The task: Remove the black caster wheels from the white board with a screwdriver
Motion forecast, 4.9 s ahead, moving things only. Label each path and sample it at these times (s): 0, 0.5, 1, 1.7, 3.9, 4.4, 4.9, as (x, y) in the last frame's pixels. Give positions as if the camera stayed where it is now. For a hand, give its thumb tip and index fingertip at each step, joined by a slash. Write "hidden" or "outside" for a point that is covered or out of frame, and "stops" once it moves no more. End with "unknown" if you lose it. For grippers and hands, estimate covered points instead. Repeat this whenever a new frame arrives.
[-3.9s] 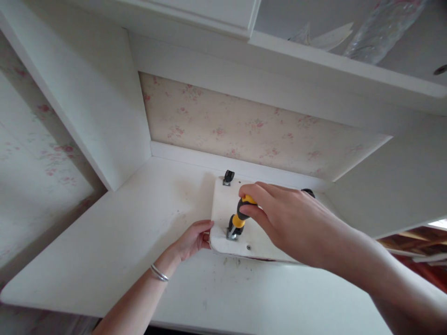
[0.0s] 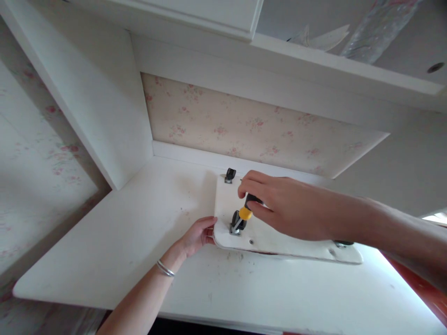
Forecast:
small dark screw: hidden hidden hidden hidden hidden (207, 239) (187, 228)
left hand: (217, 219)/(220, 225) (217, 218)/(220, 226) (217, 219)/(221, 225) (217, 218)/(220, 226) (212, 241)/(211, 247) (210, 241)/(209, 246) (188, 230)/(188, 233)

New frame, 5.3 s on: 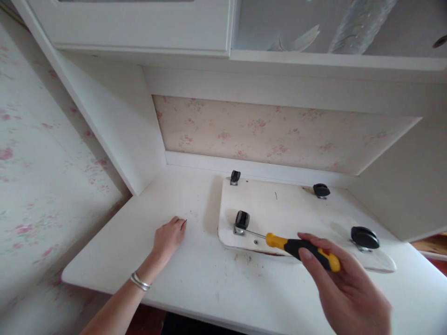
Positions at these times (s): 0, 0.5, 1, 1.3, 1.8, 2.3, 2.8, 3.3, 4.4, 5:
yellow and black screwdriver: (282, 243) (263, 229) (277, 224) (272, 221) (266, 219) (265, 219) (260, 216) (256, 213) (261, 211) (258, 210)
left hand: (183, 223)/(184, 226) (184, 220)/(184, 224) (213, 229)/(215, 245) (220, 233)/(218, 248) (219, 237)/(217, 252) stops
right hand: (303, 252)/(308, 240) (277, 233)/(278, 220) (289, 213)/(294, 208) (283, 208)/(286, 207) (276, 209)/(277, 205) (274, 207)/(278, 207) (260, 205)/(281, 208) (255, 201)/(273, 201) (266, 207)/(270, 205) (262, 204)/(263, 202)

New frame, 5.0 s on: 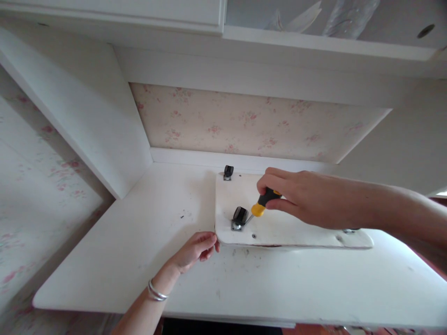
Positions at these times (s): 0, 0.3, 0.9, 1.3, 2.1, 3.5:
right hand: (265, 201)/(264, 199) (260, 190)/(275, 192) (264, 198)/(268, 198) (266, 198)/(270, 197) (267, 197)/(275, 197) (264, 201)/(259, 206)

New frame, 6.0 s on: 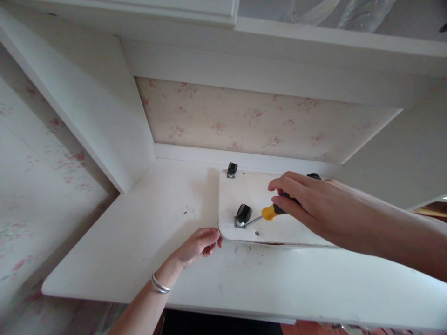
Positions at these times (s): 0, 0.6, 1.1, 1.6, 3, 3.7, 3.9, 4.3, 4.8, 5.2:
yellow and black screwdriver: (272, 211) (274, 217) (277, 226) (287, 234) (283, 224) (310, 232) (319, 238) (311, 247) (307, 243) (305, 244)
right hand: (279, 203)/(270, 197) (280, 213)/(267, 200) (288, 234)/(270, 215) (302, 242)/(283, 222) (296, 221)/(277, 208) (336, 246)/(321, 228) (347, 251)/(334, 235) (336, 256)/(327, 246) (331, 252)/(323, 242) (329, 253)/(321, 243)

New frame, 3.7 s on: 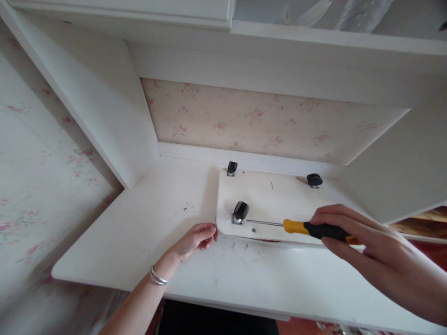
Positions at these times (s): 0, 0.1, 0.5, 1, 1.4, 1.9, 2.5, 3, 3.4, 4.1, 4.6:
yellow and black screwdriver: (301, 227) (311, 234) (304, 242) (300, 239) (297, 240) (308, 239) (314, 244) (310, 238) (269, 225) (234, 197) (234, 188)
small dark screw: hidden hidden hidden hidden hidden (241, 223) (242, 221) hidden hidden hidden (192, 212)
black caster wheel: (241, 211) (241, 211) (241, 211) (241, 211) (241, 211) (241, 211) (241, 211) (241, 211) (241, 211) (234, 212) (227, 212)
left hand: (216, 229)/(215, 241) (214, 227)/(213, 238) (218, 231)/(217, 245) (221, 230)/(219, 246) (221, 231)/(219, 246) (238, 234)/(239, 235) (244, 225)/(243, 230) (230, 232)/(231, 228) (196, 216)/(198, 217) (200, 216)/(203, 215) (204, 218)/(207, 220)
right hand: (325, 241)/(312, 223) (336, 247)/(325, 231) (327, 251)/(320, 242) (322, 248)/(315, 238) (320, 248)/(313, 239) (331, 246)/(325, 240) (339, 252)/(331, 245) (337, 249)/(331, 241) (283, 229)/(283, 226) (236, 190)/(237, 193) (237, 178)/(238, 180)

